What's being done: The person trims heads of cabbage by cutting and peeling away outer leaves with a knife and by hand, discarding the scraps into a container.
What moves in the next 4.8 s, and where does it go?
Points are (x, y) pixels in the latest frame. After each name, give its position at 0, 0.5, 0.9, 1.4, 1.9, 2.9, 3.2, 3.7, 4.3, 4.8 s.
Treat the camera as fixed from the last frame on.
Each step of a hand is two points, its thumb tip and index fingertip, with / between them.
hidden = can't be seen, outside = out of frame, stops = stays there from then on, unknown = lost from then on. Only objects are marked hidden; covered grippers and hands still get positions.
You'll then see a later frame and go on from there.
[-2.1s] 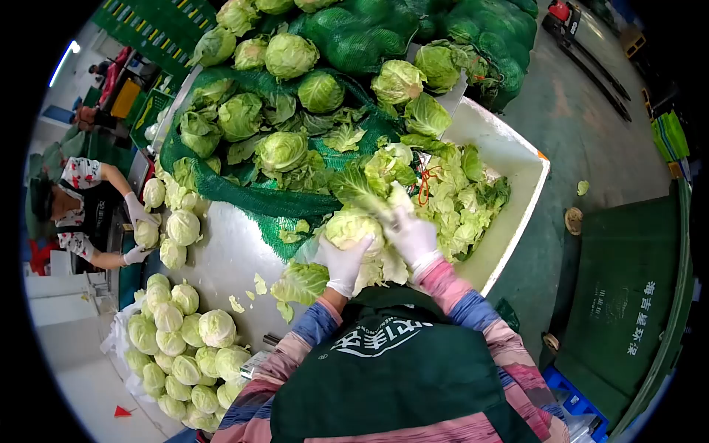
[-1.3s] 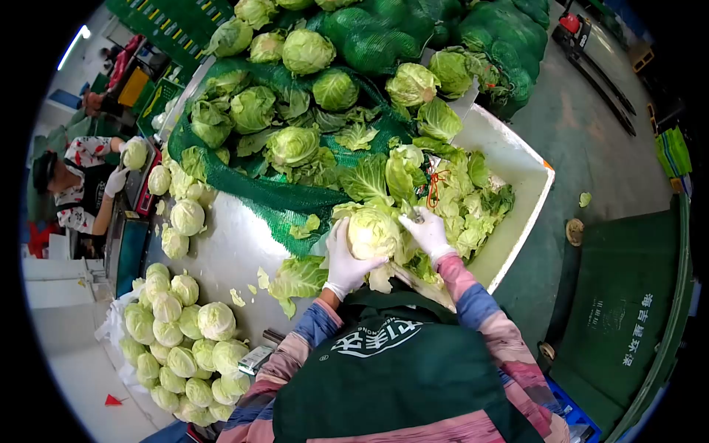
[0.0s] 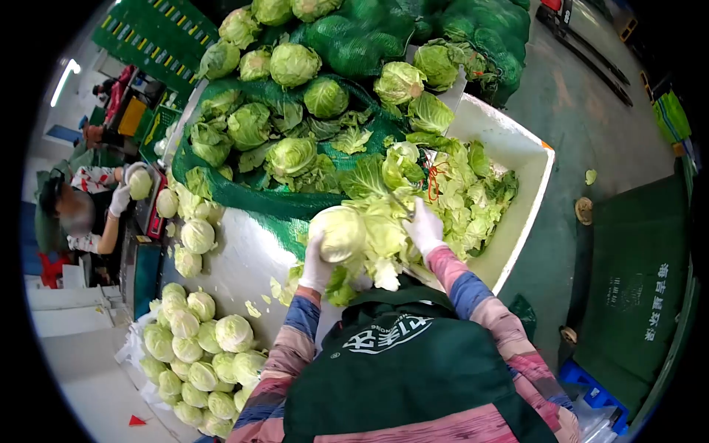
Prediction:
knife: (402, 206) (380, 185) (424, 233) (435, 185) (427, 208) (419, 170) (405, 201) (434, 199) (395, 236) (376, 229)
large pale cabbage: (338, 234) (338, 223) (331, 219) (311, 233) (203, 271) (194, 271) stops
green cabbage: (291, 157) (291, 157) (291, 157) (291, 157) (291, 157) (386, 188) (376, 204) (378, 219) (371, 226) (355, 241)
left hand: (337, 242)/(326, 223) (359, 245)/(327, 207) (306, 220)/(336, 207) (294, 236)/(322, 220) (207, 243)/(221, 230) (389, 203)/(356, 161) (379, 216)/(356, 187) (387, 240)/(364, 203) (387, 243)/(354, 209) (363, 241)/(341, 228)
right hand: (405, 221)/(417, 198) (379, 216)/(389, 189) (414, 243)/(413, 236) (424, 203)/(428, 208) (420, 229)/(421, 227) (399, 197)/(407, 180) (390, 206)/(397, 198) (430, 216)/(445, 204) (397, 240)/(404, 235) (374, 240)/(375, 231)

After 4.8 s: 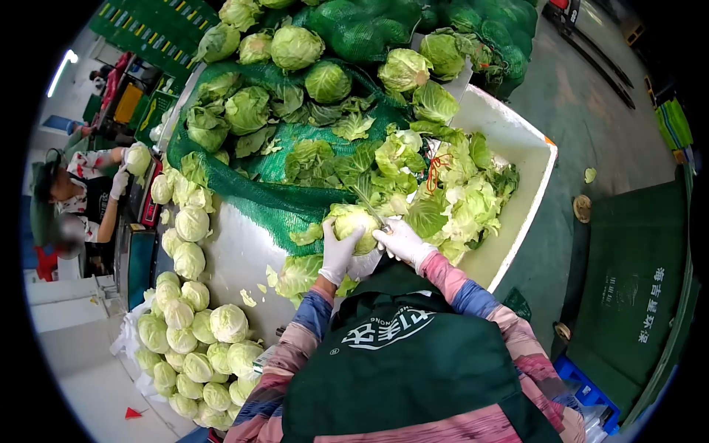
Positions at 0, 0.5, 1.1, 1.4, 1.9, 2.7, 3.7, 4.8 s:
knife: (377, 218) (378, 211) (380, 198) (389, 183) (395, 152) (433, 173) (422, 149) (405, 164)
green cabbage: (354, 229) (359, 213) (367, 211) (368, 212) (367, 185) (379, 214) (361, 201) (368, 198)
left hand: (364, 231)/(340, 216) (370, 218)/(349, 203) (367, 216)/(358, 190) (372, 220)/(358, 192) (354, 186)/(377, 171) (367, 230)/(375, 192) (371, 219)/(355, 185) (343, 190)/(373, 186)
right hand: (375, 230)/(376, 220) (393, 204)/(400, 182) (387, 213)/(393, 175) (405, 195)/(402, 182) (405, 189)/(399, 167) (430, 184)/(436, 169) (423, 173)/(413, 174) (391, 201)/(397, 173)

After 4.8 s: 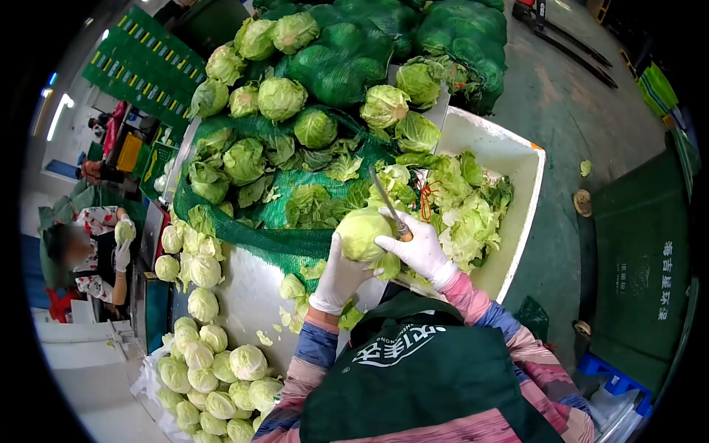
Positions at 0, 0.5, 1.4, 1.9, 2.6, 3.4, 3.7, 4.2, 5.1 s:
knife: (389, 203) (369, 213) hidden hidden (411, 235) (426, 225) (424, 228) (371, 247) (380, 232)
green cabbage: (364, 235) (352, 255) (231, 324) stops
leafy green cabbage: (209, 181) (209, 181) (209, 181) (215, 181) (379, 237) (396, 230) (364, 255) (363, 254) (363, 244)
left hand: (336, 233)/(365, 225) (328, 259)/(350, 234) (221, 190)/(220, 187) (202, 184)/(220, 193) (394, 259)/(355, 222) (408, 251)/(371, 217) (377, 278)/(337, 248) (377, 262)/(348, 241) (379, 248)/(352, 246)
right hand: (379, 238)/(383, 212) (373, 239)/(371, 226) (457, 210)/(457, 213) (437, 225)/(437, 224) (418, 247)/(421, 239) (422, 244)/(428, 238) (416, 244)/(420, 249) (382, 257)/(384, 225) (386, 245)/(394, 225)

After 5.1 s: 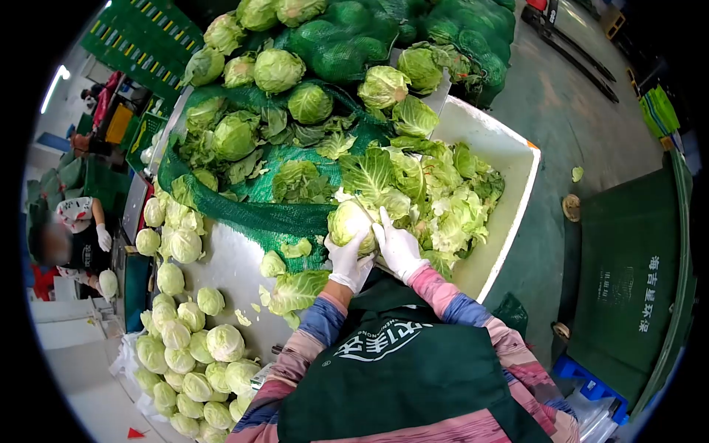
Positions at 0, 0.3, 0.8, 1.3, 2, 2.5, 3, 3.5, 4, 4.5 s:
knife: (369, 214) (376, 207) (381, 206) (386, 206) (343, 215) (334, 216) (335, 212) (336, 209) (375, 191) (362, 200)
leafy green cabbage: (351, 225) (356, 222) (348, 241) (349, 245) (336, 228) (339, 221) (334, 236) (346, 241) (343, 244) (350, 229)
left hand: (367, 230)/(339, 226) (368, 226)/(339, 228) (346, 260)/(334, 243) (349, 267)/(337, 247) (349, 249)/(323, 206) (357, 238)/(325, 205) (351, 257)/(311, 225) (362, 260)/(322, 222) (351, 268)/(320, 228) (359, 255)/(343, 208)
right hand: (375, 227)/(384, 208) (381, 213)/(386, 204) (371, 222)/(384, 192) (377, 220)/(388, 210) (347, 227)/(366, 205) (346, 229)/(355, 199) (390, 192)/(398, 180) (346, 226)/(358, 216) (366, 210)/(383, 203) (368, 220)/(369, 212)

